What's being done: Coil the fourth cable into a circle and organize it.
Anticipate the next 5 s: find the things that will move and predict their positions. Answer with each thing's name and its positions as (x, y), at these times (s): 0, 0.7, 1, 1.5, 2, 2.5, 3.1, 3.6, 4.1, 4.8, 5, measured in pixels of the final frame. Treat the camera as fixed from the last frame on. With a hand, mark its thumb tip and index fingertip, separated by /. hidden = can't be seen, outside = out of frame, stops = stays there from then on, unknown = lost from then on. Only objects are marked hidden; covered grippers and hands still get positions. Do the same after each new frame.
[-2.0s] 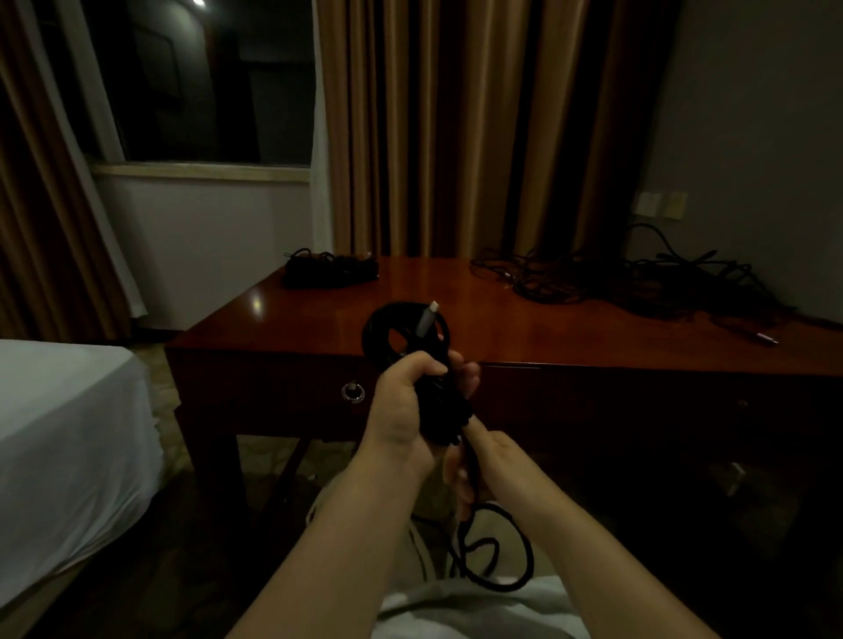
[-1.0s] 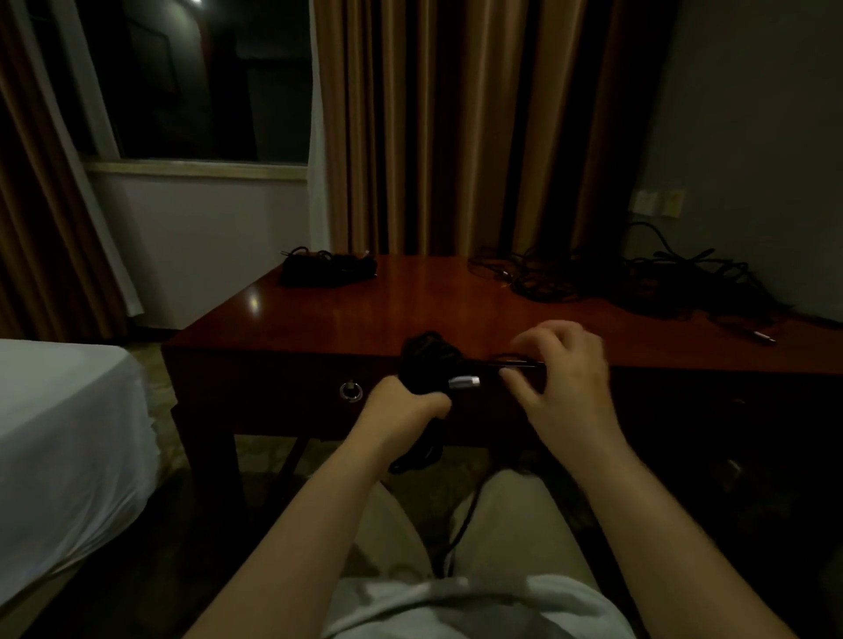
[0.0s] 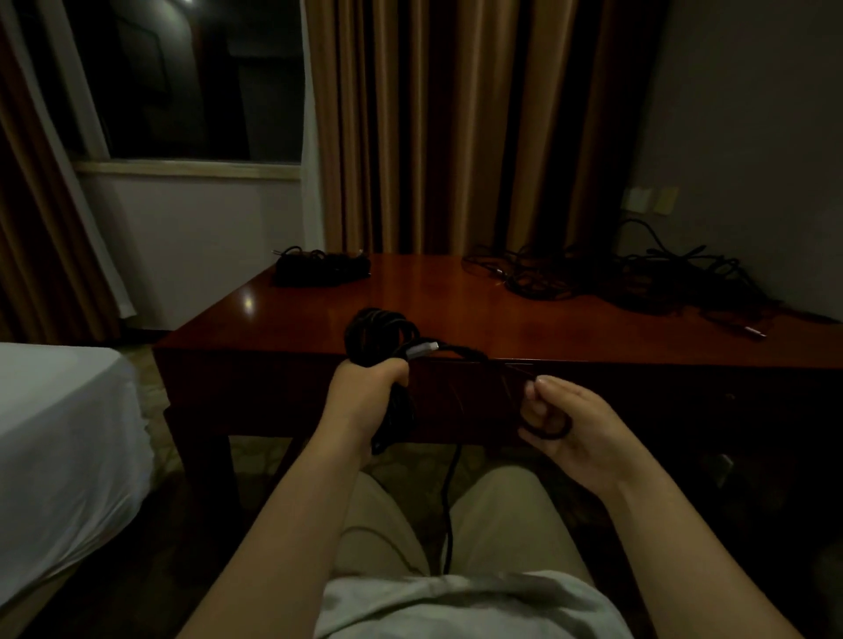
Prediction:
black cable with silver plug: (382, 350) (365, 349) (378, 348) (372, 352) (358, 369) (364, 369) (354, 366) (361, 377) (369, 379) (371, 374) (334, 345)
left hand: (408, 377)/(404, 371) (388, 368)/(381, 364) (402, 371)/(393, 359) (392, 380)/(382, 378) (375, 391)/(373, 392) (379, 395)/(369, 401) (366, 386)/(357, 396) (373, 402)/(366, 406) (381, 405)/(368, 408) (389, 399)/(380, 397) (358, 368)/(352, 363)
right hand: (527, 380)/(521, 397) (536, 369)/(534, 427) (543, 378)/(526, 383) (546, 376)/(511, 423) (551, 385)/(563, 375) (556, 369)/(536, 367) (496, 460)/(504, 441) (493, 433)/(516, 442) (483, 432)/(474, 390) (469, 427)/(459, 415) (486, 504)/(462, 472)

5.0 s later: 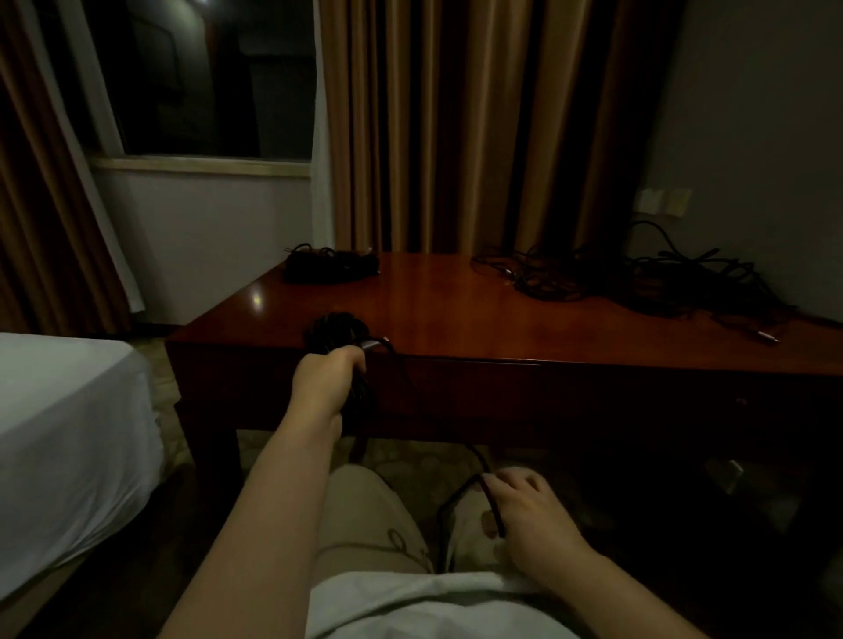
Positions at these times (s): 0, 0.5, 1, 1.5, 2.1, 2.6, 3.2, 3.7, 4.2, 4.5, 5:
black cable with silver plug: (342, 341) (384, 347) (437, 395) (422, 389) (384, 375) (342, 353) (453, 409) (451, 416) (440, 380) (425, 370) (403, 363)
left hand: (366, 365)/(360, 360) (401, 365)/(389, 360) (461, 430)/(475, 411) (443, 403)/(466, 381) (398, 353)/(409, 339) (346, 330)/(343, 315) (501, 429)/(482, 413) (451, 443)/(460, 404) (463, 403)/(476, 380) (446, 398)/(441, 390) (427, 389)/(429, 383)
right hand: (491, 503)/(467, 471) (523, 407)/(511, 389) (496, 326)/(491, 366) (449, 409)/(425, 414) (467, 388)/(483, 406) (472, 403)/(479, 446) (475, 419)/(475, 423) (544, 373)/(531, 383) (474, 415)/(455, 397) (505, 388)/(484, 403) (475, 444)/(471, 382)

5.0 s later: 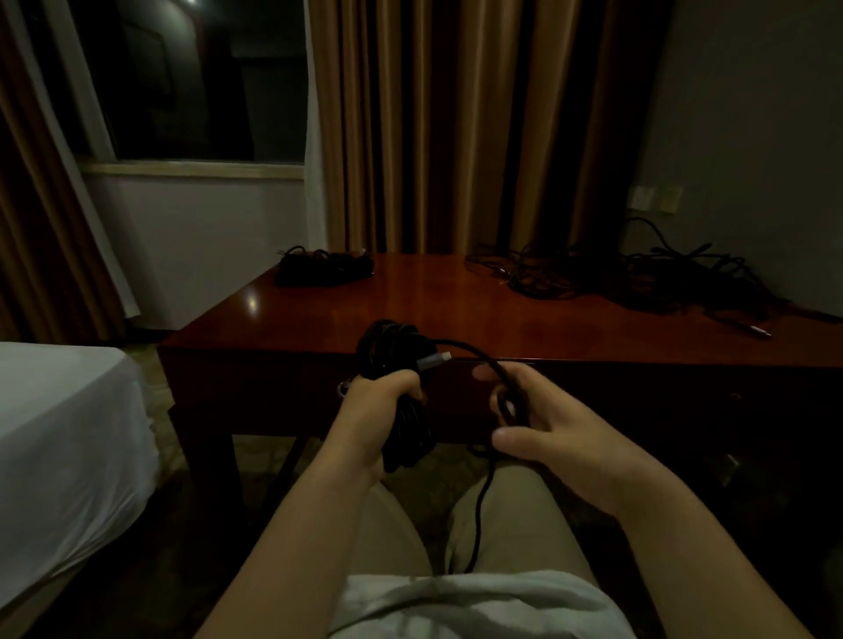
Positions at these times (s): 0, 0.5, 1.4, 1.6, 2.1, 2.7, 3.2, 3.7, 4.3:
black cable with silver plug: (398, 365) (377, 350) (419, 370) (411, 373) (413, 379) (390, 382) (383, 354) (365, 361) (400, 396)
left hand: (422, 390)/(425, 384) (402, 367)/(403, 367) (450, 392)/(467, 383) (442, 395)/(447, 379) (432, 393)/(481, 367) (411, 395)/(440, 358) (409, 367)/(418, 334) (378, 340)/(392, 318) (410, 377)/(430, 350)
right hand: (470, 444)/(466, 382) (478, 416)/(462, 394) (476, 355)/(449, 388) (478, 364)/(435, 398) (470, 383)/(446, 409) (464, 410)/(470, 447) (438, 400)/(412, 418) (440, 407)/(430, 438) (426, 417)/(449, 463)

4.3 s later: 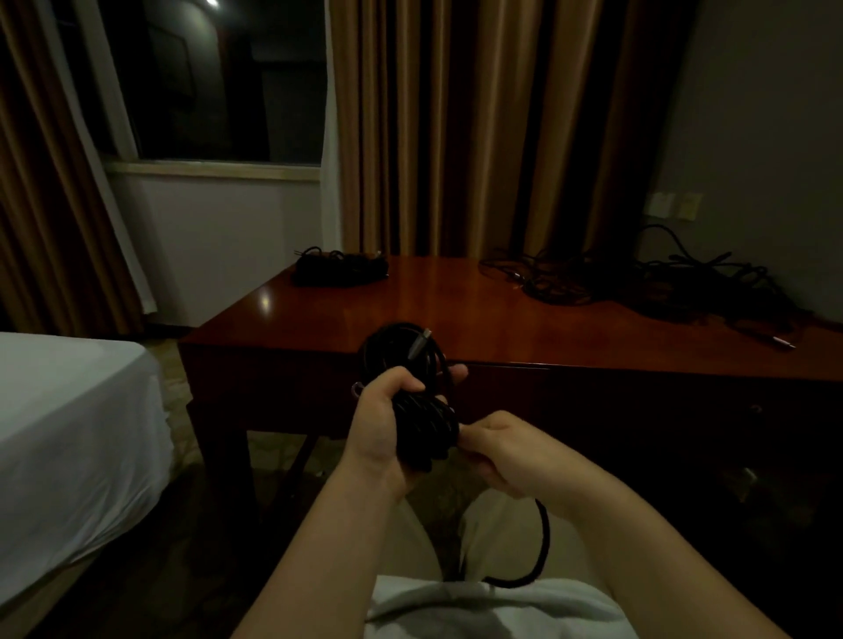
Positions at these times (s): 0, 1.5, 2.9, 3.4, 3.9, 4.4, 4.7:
black cable with silver plug: (418, 398) (443, 411) (482, 406) (448, 389) (371, 342) (463, 441) (469, 417)
left hand: (427, 380)/(448, 353) (462, 402)/(493, 368) (537, 419)/(533, 401) (470, 377)/(495, 357) (395, 346)/(376, 320) (491, 393)/(502, 402) (490, 442)/(511, 405)
right hand: (443, 419)/(466, 466) (470, 402)/(463, 461) (512, 342)/(524, 382) (484, 385)/(456, 421) (413, 484)/(434, 504) (465, 387)/(479, 400) (492, 352)/(499, 350)

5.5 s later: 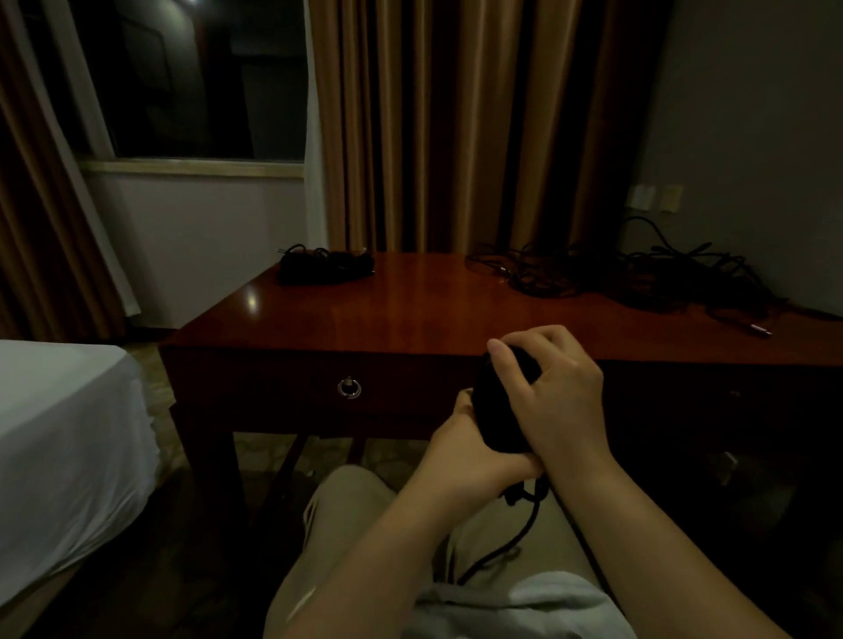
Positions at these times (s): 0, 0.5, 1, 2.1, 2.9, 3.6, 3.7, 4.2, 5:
black cable with silver plug: (498, 411) (506, 412) (506, 412) (447, 387) (329, 318) (451, 427) (445, 418) (423, 377) (428, 358)
left hand: (542, 458)/(504, 397) (582, 491)/(505, 352) (509, 486)/(513, 443) (476, 419)/(502, 395) (371, 318)/(364, 323) (486, 461)/(490, 435) (470, 463)/(487, 426) (437, 368)/(478, 337) (455, 378)/(437, 360)
right hand: (493, 338)/(496, 343) (493, 330)/(500, 328) (526, 335)/(509, 338) (496, 342)/(455, 374) (402, 445)/(408, 499) (463, 386)/(469, 372) (472, 368)/(481, 366) (451, 367)/(441, 413) (436, 402)/(447, 415)

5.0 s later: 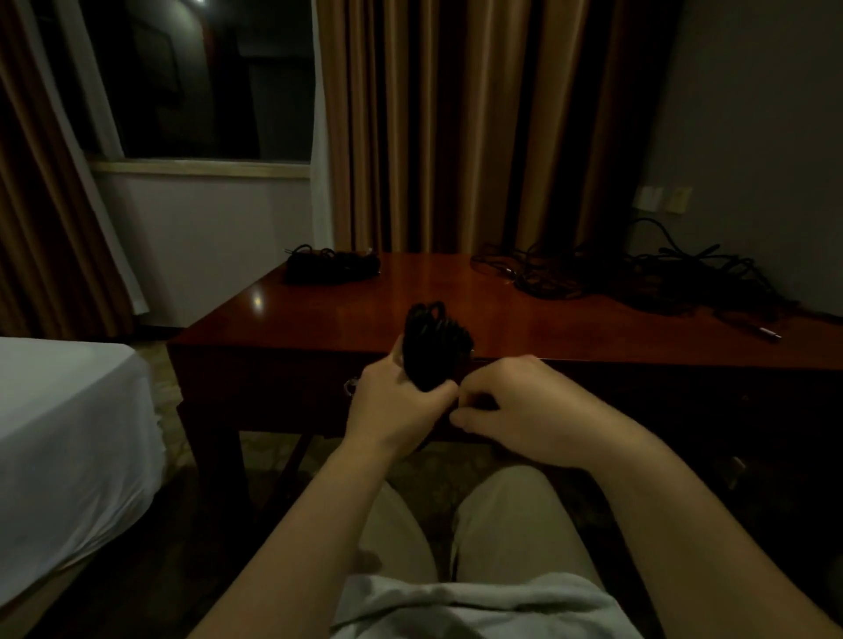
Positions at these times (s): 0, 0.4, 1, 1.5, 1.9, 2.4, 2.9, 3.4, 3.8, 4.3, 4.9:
black cable with silver plug: (435, 358) (465, 400) (484, 426) (496, 425) (462, 411) (494, 401) (482, 405) (415, 379) (409, 369) (366, 341) (462, 450)
left hand: (462, 378)/(444, 361) (514, 412)/(510, 404) (522, 452)/(528, 424) (509, 479)/(495, 462) (443, 448)/(447, 409) (483, 464)/(482, 341) (480, 467)/(491, 392) (441, 384)/(436, 382) (436, 410)/(445, 396) (401, 370)/(408, 356) (422, 461)/(445, 424)
right hand: (443, 402)/(453, 415) (464, 326)/(479, 341) (475, 343)/(468, 342) (493, 336)/(487, 349) (473, 384)/(503, 409) (489, 373)/(504, 389) (510, 364)/(511, 398) (538, 391)/(569, 437) (479, 396)/(461, 379) (482, 337)/(472, 365) (511, 269)/(516, 304)

